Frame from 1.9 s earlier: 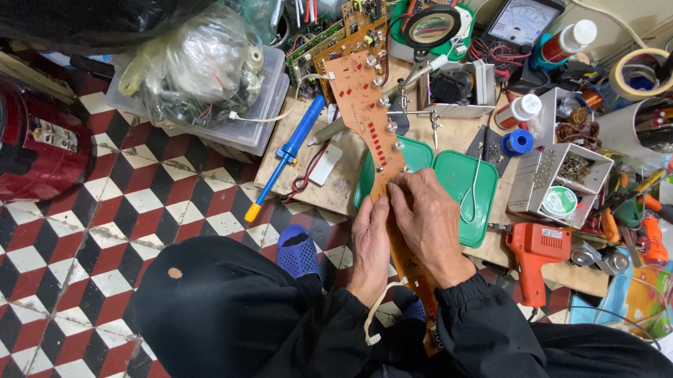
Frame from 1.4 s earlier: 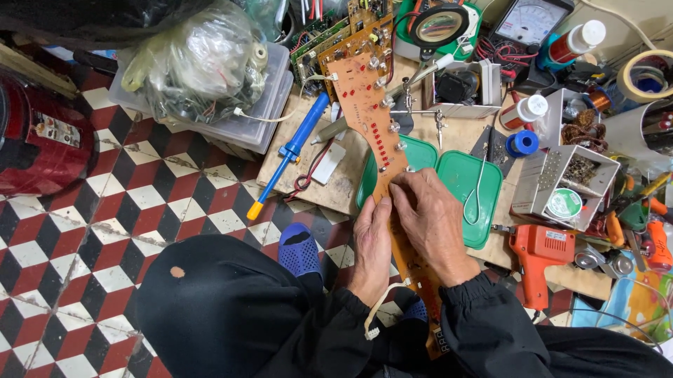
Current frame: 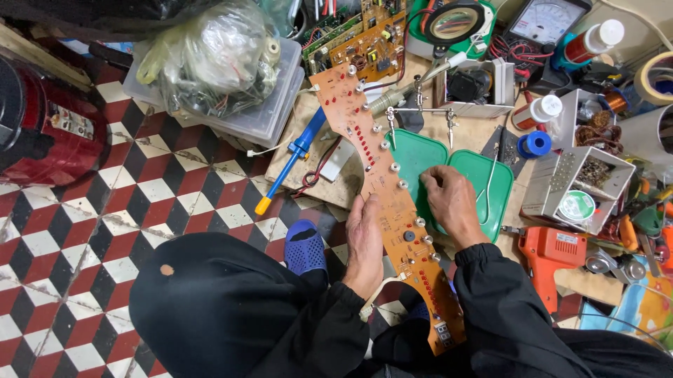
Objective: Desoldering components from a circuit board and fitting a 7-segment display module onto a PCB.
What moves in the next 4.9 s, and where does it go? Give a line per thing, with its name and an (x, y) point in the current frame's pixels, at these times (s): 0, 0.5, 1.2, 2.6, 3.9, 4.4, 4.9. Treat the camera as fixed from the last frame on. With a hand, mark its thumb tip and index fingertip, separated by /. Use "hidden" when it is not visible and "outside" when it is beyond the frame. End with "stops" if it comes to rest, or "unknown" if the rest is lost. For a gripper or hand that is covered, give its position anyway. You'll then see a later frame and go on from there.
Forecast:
long orange circuit board: (393, 208) (394, 209) (386, 202) (377, 213) (395, 227) (399, 234) (401, 234)
small 7-segment display module: hidden hidden (451, 207) (451, 207) (485, 198) (544, 203) (560, 210)
left hand: (372, 200)/(365, 193) (377, 192)/(361, 192) (379, 195)/(365, 189) (352, 212)/(350, 189) (368, 224)/(371, 211) (373, 226)/(376, 214) (376, 229)/(376, 214)
right hand: (424, 178)/(424, 181) (439, 186)/(431, 181) (380, 186)/(379, 183) (407, 270)/(435, 215) (482, 207)/(495, 198) (540, 215)/(577, 200) (557, 224)/(592, 220)

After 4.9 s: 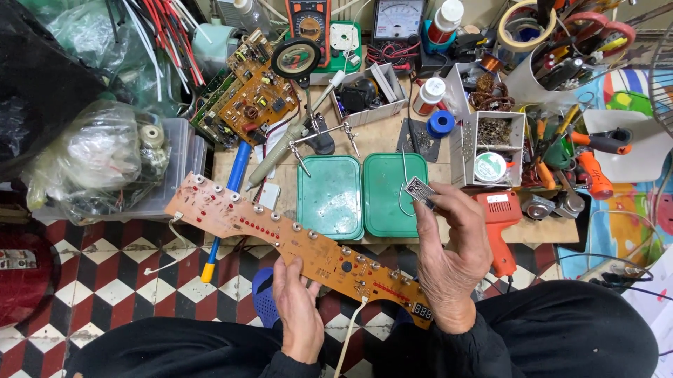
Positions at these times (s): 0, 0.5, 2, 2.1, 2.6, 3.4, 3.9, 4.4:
small 7-segment display module: (421, 192) (414, 192) (411, 198) (410, 198) (409, 198) (413, 195) (412, 195) (394, 197)
left hand: (297, 265)/(298, 248) (297, 264)/(299, 248) (300, 264)/(303, 248) (300, 263)/(304, 248) (301, 263)/(305, 249) (301, 264)/(304, 250) (301, 264)/(305, 249) (288, 272)/(284, 262)
right hand: (417, 208)/(435, 196) (412, 211)/(429, 200) (410, 211)/(430, 196) (410, 211)/(428, 198) (404, 210)/(420, 196) (404, 211)/(429, 191) (406, 210)/(429, 191) (392, 211)/(398, 202)

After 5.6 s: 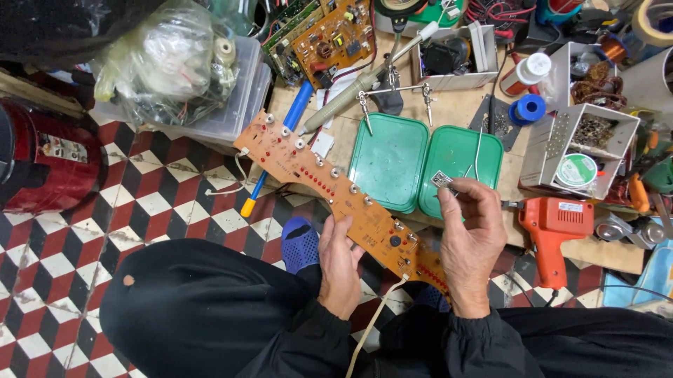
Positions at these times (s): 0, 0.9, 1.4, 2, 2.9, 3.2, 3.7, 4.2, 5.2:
long orange circuit board: (374, 228) (379, 223) (405, 234) (414, 199) (408, 190) stops
small 7-segment display module: (443, 182) (499, 181) (506, 181) (492, 179) (414, 200) (405, 203) (404, 210) stops
left hand: (348, 219)/(344, 208) (349, 220)/(354, 209) (372, 229)/(381, 229) (390, 209)/(390, 205) (399, 209)/(410, 184) (397, 213)/(400, 189) (394, 209)/(395, 189) (395, 210)/(398, 190) (398, 209)/(401, 191)
right hand: (441, 191)/(453, 185) (491, 192)/(513, 181) (497, 194)/(518, 182) (488, 195)/(497, 190) (421, 218)/(423, 208) (419, 218)/(416, 206) (416, 214)/(411, 212) (411, 216)/(408, 213) (418, 213)/(412, 212)

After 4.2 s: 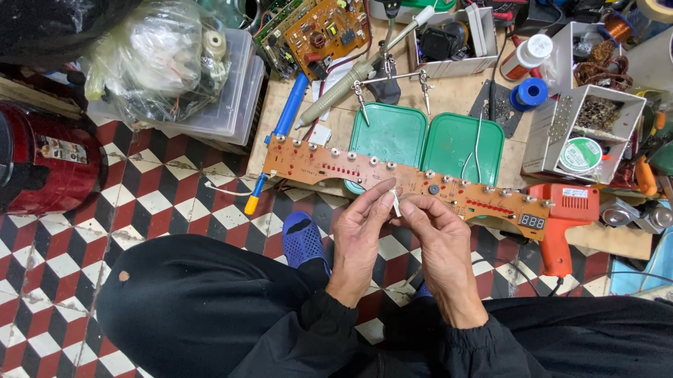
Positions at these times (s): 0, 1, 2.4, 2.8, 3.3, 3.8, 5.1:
small 7-segment display module: (396, 203) (399, 204) (357, 191) (358, 191) (366, 187) (386, 190) (392, 192)
left hand: (389, 200)/(391, 180) (392, 199)/(394, 182) (345, 189)/(353, 175) (346, 190)/(358, 173) (354, 186)/(366, 168) (380, 193)/(382, 167) (400, 207)/(389, 175)
right hand: (405, 205)/(402, 203) (411, 203)/(406, 201) (408, 152)/(407, 146) (398, 155)/(399, 152) (405, 141)/(408, 141) (402, 182)/(399, 180) (404, 186)/(397, 185)

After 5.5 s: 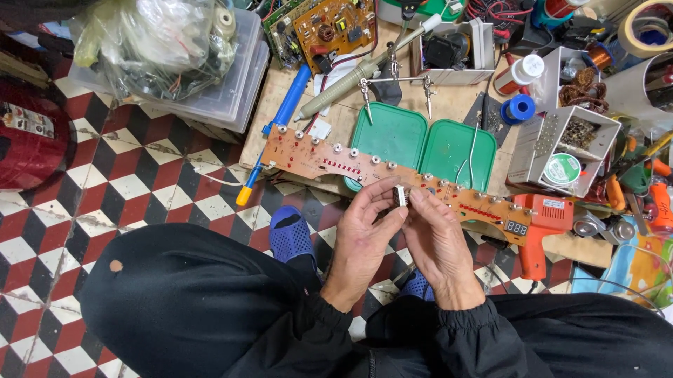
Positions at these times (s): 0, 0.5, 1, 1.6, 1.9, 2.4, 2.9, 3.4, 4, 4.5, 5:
left hand: (411, 212)/(399, 178) (409, 213)/(398, 180) (405, 214)/(395, 179) (404, 212)/(394, 181) (403, 211)/(392, 179) (397, 207)/(394, 173) (393, 204)/(396, 176) (396, 203)/(402, 176) (392, 209)/(404, 180) stops
right hand: (417, 191)/(405, 187) (414, 193)/(403, 187) (413, 196)/(406, 192) (409, 195)/(402, 193) (414, 197)/(405, 193) (415, 200)/(404, 196) (405, 203)/(407, 197) stops

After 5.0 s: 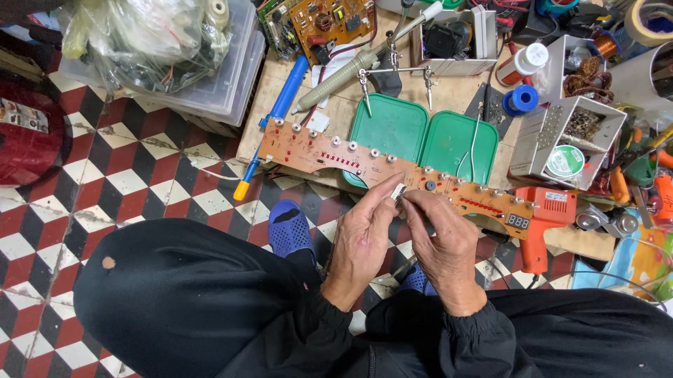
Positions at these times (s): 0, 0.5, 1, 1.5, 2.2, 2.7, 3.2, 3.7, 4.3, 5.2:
small 7-segment display module: (399, 193) (399, 193) (395, 195) (395, 199) (408, 191) (408, 190) (409, 188) (406, 187) (403, 191) (344, 163)
left hand: (391, 204)/(406, 173) (391, 205)/(407, 176) (396, 211)/(403, 172) (394, 210)/(407, 170) (398, 203)/(398, 178) (398, 200)/(398, 179) (397, 199)/(396, 176) (395, 198)/(393, 172) (406, 206)/(398, 174) (326, 166)/(343, 168)
right hand: (406, 199)/(403, 195) (406, 199)/(403, 194) (418, 198)/(413, 185) (412, 196)/(411, 187) (425, 191)/(424, 185) (426, 190)/(425, 184) (425, 195)/(427, 185) (421, 195)/(424, 182) (423, 194)/(420, 182) (424, 119)/(407, 115)

